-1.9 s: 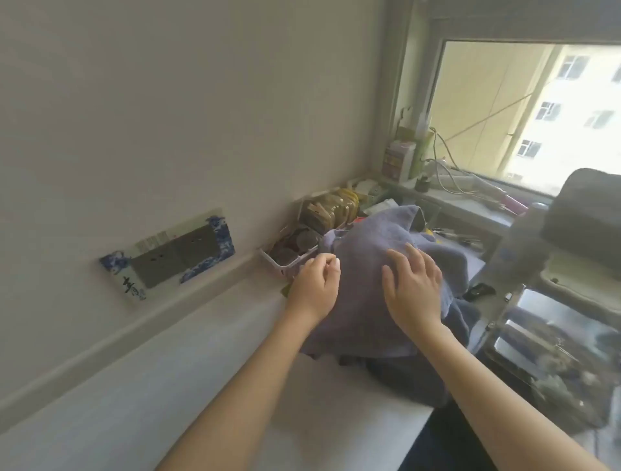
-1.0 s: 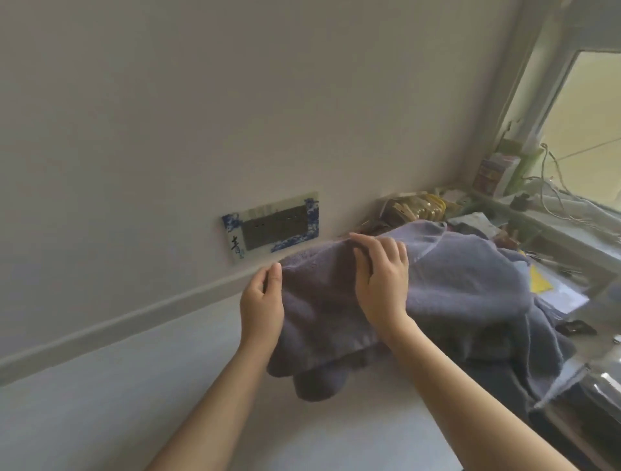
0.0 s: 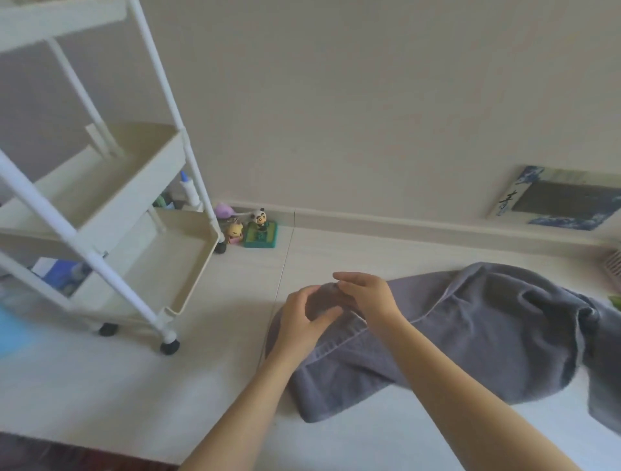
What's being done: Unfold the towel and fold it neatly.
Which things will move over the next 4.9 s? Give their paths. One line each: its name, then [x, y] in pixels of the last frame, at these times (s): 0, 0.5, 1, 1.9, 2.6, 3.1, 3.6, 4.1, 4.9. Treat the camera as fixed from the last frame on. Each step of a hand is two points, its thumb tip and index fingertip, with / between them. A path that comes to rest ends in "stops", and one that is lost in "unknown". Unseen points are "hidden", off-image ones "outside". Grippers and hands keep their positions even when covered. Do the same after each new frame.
gray-purple towel: [466, 335] [451, 329] [434, 306] [423, 315] [424, 328] [415, 338] [405, 335] [394, 339] [384, 348]
left hand: [336, 309]/[325, 289] [301, 273]/[302, 280] [269, 229]/[272, 237] [279, 308]/[273, 319] [255, 334]/[260, 339] [241, 351]/[230, 340] [261, 350]/[240, 322] [291, 358]/[279, 334] [340, 346]/[326, 318]
right hand: [341, 284]/[334, 278] [333, 289]/[330, 293] [338, 231]/[339, 235] [349, 327]/[354, 311] [361, 349]/[358, 332] [350, 368]/[358, 338] [360, 366]/[373, 339] [375, 364]/[390, 339] [414, 357]/[427, 340]

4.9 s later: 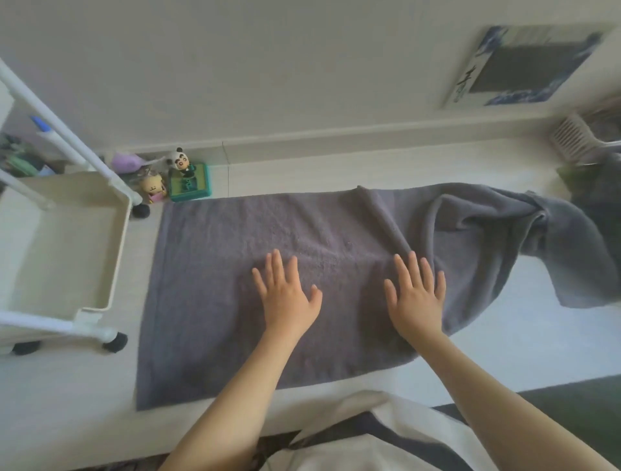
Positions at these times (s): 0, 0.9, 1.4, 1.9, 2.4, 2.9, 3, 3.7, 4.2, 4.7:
gray-purple towel: [359, 277] [335, 274] [346, 267] [369, 251] [378, 253] [373, 256] [377, 256] [379, 249] [368, 256] [379, 262]
left hand: [314, 287]/[293, 261] [398, 251]/[376, 227] [411, 237]/[390, 217] [429, 213]/[411, 193] [430, 211]/[418, 185] [428, 210]/[414, 189] [428, 212]/[415, 188] [428, 214]/[408, 195] [431, 212]/[410, 194] [479, 260]/[463, 236]
right hand: [390, 279]/[400, 257] [449, 269]/[452, 255] [438, 238]/[434, 223] [466, 198]/[464, 187] [465, 203]/[468, 221] [459, 204]/[464, 203] [468, 190]/[474, 194] [478, 189]/[468, 183] [526, 220]/[519, 210] [528, 255]/[523, 239]

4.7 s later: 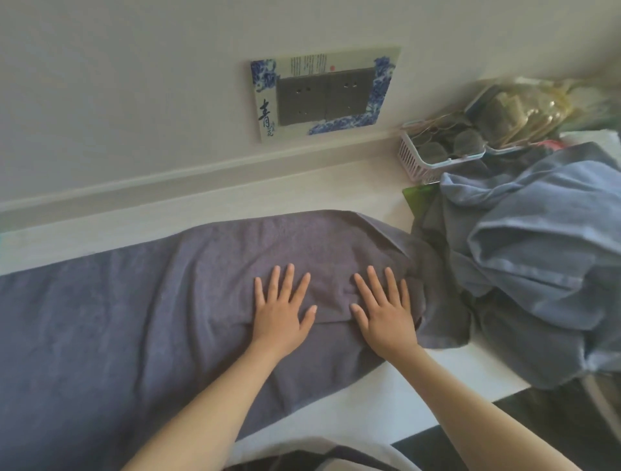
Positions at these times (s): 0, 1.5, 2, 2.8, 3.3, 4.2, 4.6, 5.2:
gray-purple towel: [184, 335] [194, 329] [195, 325] [208, 304] [182, 313] [401, 332] [523, 331] [243, 387]
left hand: [311, 310]/[301, 280] [288, 304]/[284, 284] [298, 291]/[293, 286] [365, 207]/[365, 212] [346, 238]/[342, 220] [517, 99]/[563, 138] [618, 115]/outside [271, 134]/[287, 149]
right hand: [354, 301]/[359, 278] [380, 264]/[384, 265] [394, 248]/[400, 262] [407, 230]/[388, 236] [380, 246]/[378, 268] outside outside [312, 269]/[317, 315]

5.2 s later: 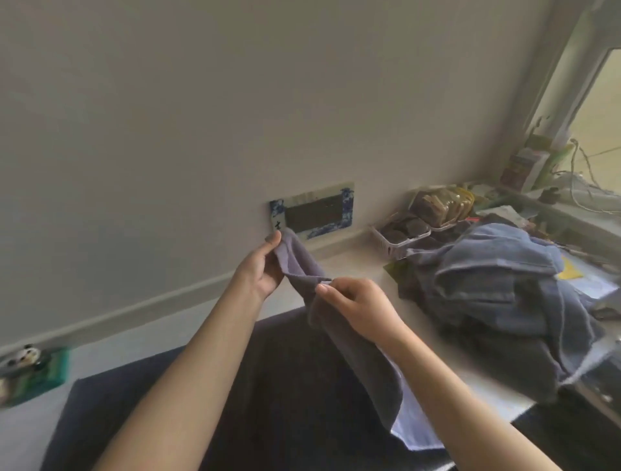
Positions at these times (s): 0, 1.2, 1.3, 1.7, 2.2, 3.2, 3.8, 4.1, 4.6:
gray-purple towel: [281, 388] [195, 460] [204, 451] [254, 414] [239, 424] [262, 415] [212, 423] [206, 446] [270, 435]
left hand: [278, 235]/[287, 242] outside/[82, 449] [90, 468]/[97, 449] [186, 462]/[198, 460] [137, 435]/[154, 421] outside/[182, 458] outside outside outside
right hand: [312, 289]/[319, 314] outside outside [265, 448]/[275, 452] outside outside/[277, 470] outside/[229, 445] outside/[240, 464] [356, 447]/[374, 422]

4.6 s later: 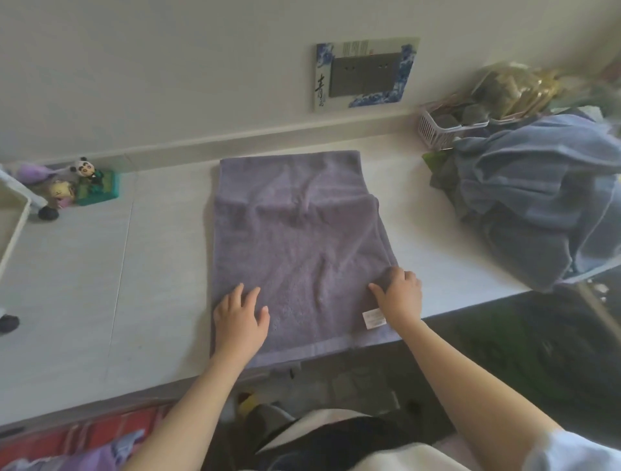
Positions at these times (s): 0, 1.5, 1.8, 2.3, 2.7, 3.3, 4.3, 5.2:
gray-purple towel: [301, 257] [306, 257] [307, 255] [304, 257] [300, 251] [305, 241] [301, 218] [301, 216]
left hand: [263, 311]/[254, 293] [227, 302]/[220, 303] [282, 304]/[264, 281] [280, 288]/[270, 279] [281, 242]/[273, 228] [258, 201]/[249, 201] [229, 138]/[233, 144] [222, 153]/[217, 155]
right hand: [371, 281]/[391, 269] [400, 283]/[402, 262] [352, 288]/[346, 268] [344, 276]/[342, 259] [327, 248]/[328, 246] [329, 186]/[338, 178] [350, 131]/[348, 140] [349, 140]/[348, 131]

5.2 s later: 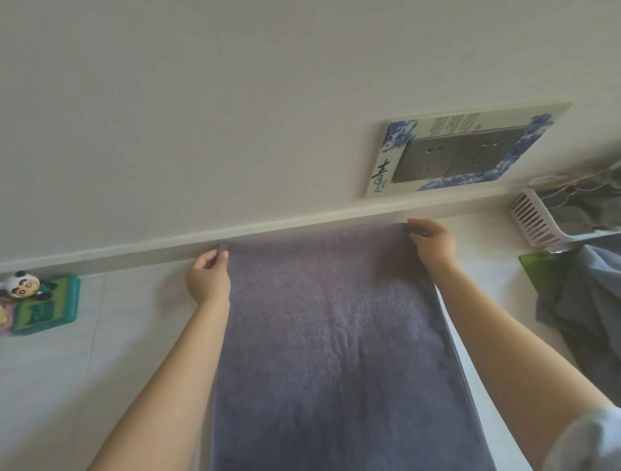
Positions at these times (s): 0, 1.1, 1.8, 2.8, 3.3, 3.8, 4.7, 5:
gray-purple towel: [338, 364] [340, 398] [342, 451] outside [337, 421] [335, 413] [330, 385] [330, 388]
left hand: [224, 253]/[217, 251] [278, 396]/[260, 364] outside outside [208, 421]/[217, 414] [223, 426]/[238, 398] [218, 347]/[218, 352] [220, 345]/[208, 369]
right hand: [412, 235]/[409, 218] [418, 381]/[429, 342] outside/[488, 463] outside [460, 393]/[450, 393] [445, 419]/[426, 378] [419, 321]/[421, 318] [419, 329]/[435, 339]

